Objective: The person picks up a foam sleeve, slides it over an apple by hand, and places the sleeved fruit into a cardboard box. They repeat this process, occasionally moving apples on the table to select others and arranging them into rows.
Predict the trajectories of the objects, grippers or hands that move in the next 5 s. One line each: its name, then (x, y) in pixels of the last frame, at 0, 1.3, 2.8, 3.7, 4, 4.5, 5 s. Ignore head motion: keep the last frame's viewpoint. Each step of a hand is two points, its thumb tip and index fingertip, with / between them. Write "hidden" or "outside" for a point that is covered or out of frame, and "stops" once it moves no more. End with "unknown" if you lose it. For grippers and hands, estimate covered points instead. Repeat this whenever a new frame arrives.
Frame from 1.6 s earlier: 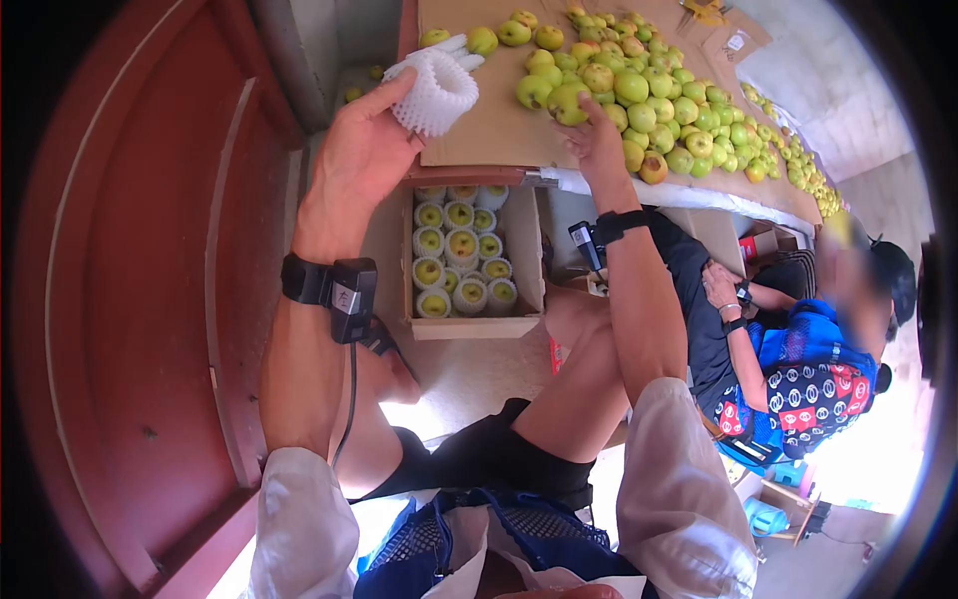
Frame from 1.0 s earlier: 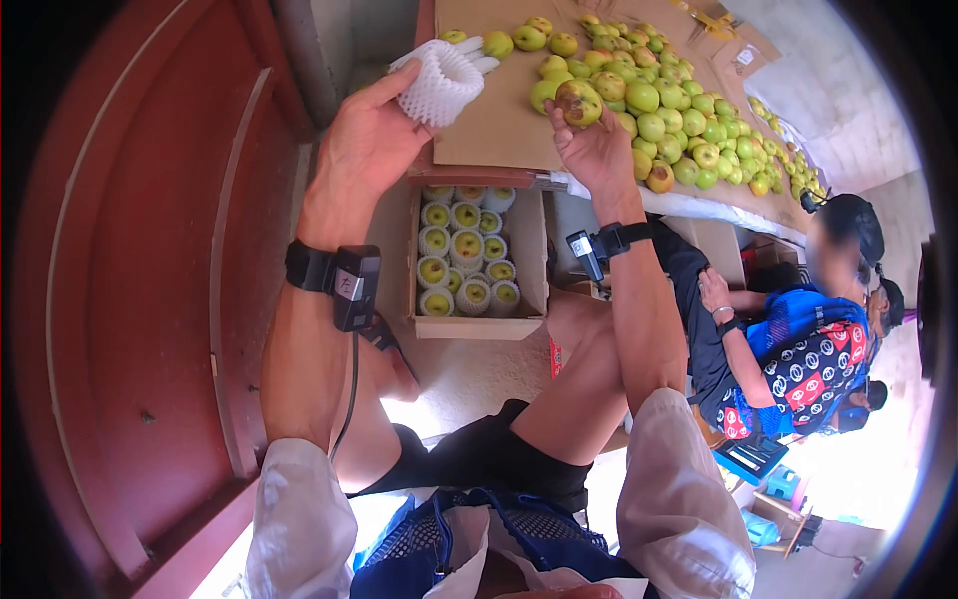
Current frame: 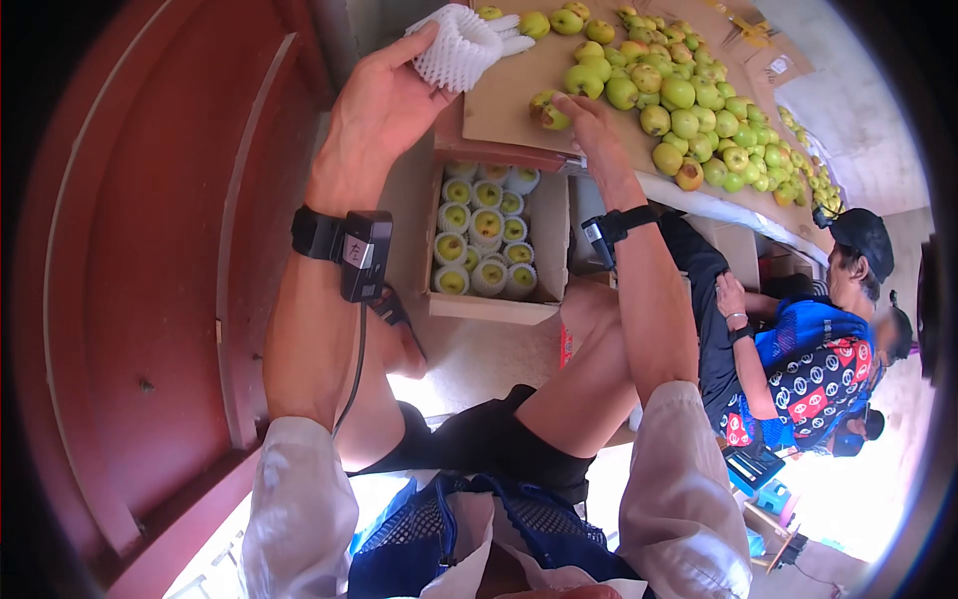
white foam net sleeve: (457, 48) (461, 37) (464, 39) (537, 80) (563, 94) (693, 104) (706, 103)
left hand: (425, 27)/(449, 19) (434, 11)/(457, 4) (436, 13)/(461, 3) (520, 51)/(539, 47) (537, 63)/(554, 63) (565, 115)/(532, 85) (581, 132)/(558, 90)
right hand: (558, 95)/(567, 101) (542, 113)/(576, 94) (537, 119)/(565, 92) (588, 62)/(539, 58) (600, 82)/(569, 67) (714, 107)/(705, 99) (727, 111)/(715, 97)

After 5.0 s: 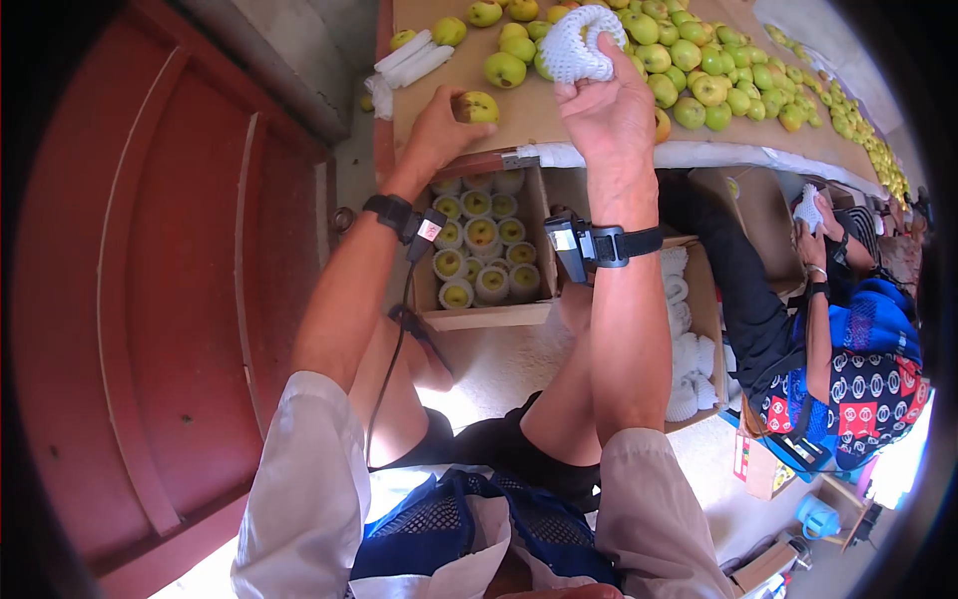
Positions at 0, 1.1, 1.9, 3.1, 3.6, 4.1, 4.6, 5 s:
white foam net sleeve: (581, 43) (437, 91) (523, 63) (456, 122) (486, 120) (495, 106) (401, 132) (404, 138)
bruised green apple: (476, 111) hidden (392, 74) (348, 309) (341, 308) (343, 308) (343, 308) hidden
left hand: (494, 130)/(463, 95) (490, 127)/(475, 89) (412, 80)/(385, 51) (352, 314)/(338, 304) (341, 317)/(330, 302) (341, 329)/(344, 331) (298, 192)/(334, 189) (342, 137)/(389, 132)
right hand: (605, 39)/(596, 29) (451, 78)/(455, 88) (543, 48)/(527, 31) (488, 109)/(435, 104) (503, 101)/(460, 94) (493, 96)/(489, 82) (412, 119)/(402, 111) (411, 122)/(411, 118)

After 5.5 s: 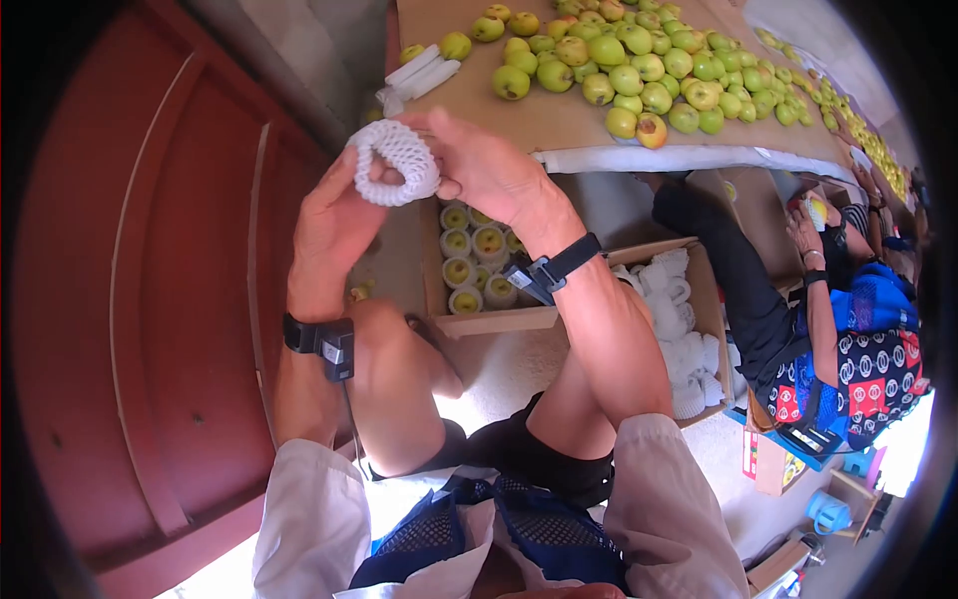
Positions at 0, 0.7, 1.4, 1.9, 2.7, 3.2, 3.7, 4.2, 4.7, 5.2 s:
white foam net sleeve: (394, 162) (399, 193) (406, 143) (356, 138) (355, 141) (354, 142) (361, 140) (348, 141) (331, 147) (336, 145)
yellow-red apple: hidden hidden hidden hidden hidden (626, 16) (572, 33) (450, 98) (432, 97) (440, 92)
left hand: (344, 148)/(376, 144) (345, 169)/(377, 168) (376, 123)/(396, 115) (324, 129)/(339, 116) (324, 132)/(340, 119) (324, 136)/(340, 119) (333, 132)/(346, 118) (319, 132)/(331, 119) (302, 141)/(314, 127) (307, 138)/(321, 123)
right hand: (434, 116)/(393, 136) (420, 149)/(385, 147) (467, 115)/(462, 114) (566, 74)/(561, 66) (634, 47)/(618, 10) (632, 28)/(636, 4) (610, 35)/(594, 22) (450, 109)/(465, 91) (438, 82)/(467, 81) (456, 88)/(470, 72)

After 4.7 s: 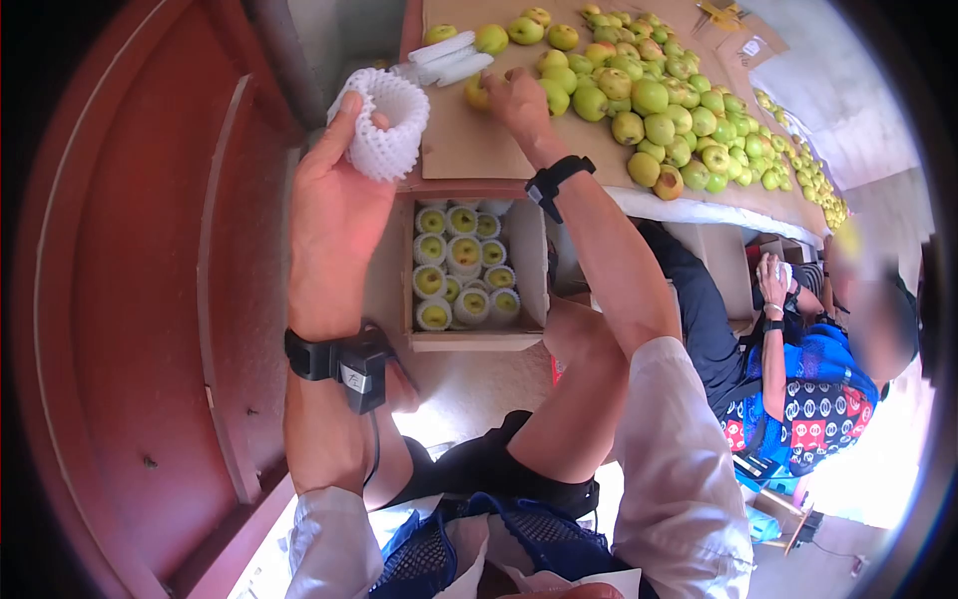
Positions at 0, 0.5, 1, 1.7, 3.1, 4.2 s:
white foam net sleeve: (383, 124) (390, 124) (391, 127) (402, 127) (402, 125) (418, 125)
yellow-red apple: (479, 93) (503, 93) stops
large green apple: (648, 97) (648, 97) (648, 97) (657, 83) (512, 142) (512, 142)
left hand: (347, 105)/(364, 89) (356, 103)/(375, 87) (357, 108)/(371, 92) (366, 104)/(388, 89) (374, 105)/(383, 86) (387, 104)/(401, 88)
right hand: (482, 77)/(507, 84) (510, 91)/(524, 78) (613, 123)/(625, 112) (668, 78)/(663, 79) (613, 114)/(624, 105) (552, 158)/(573, 121)

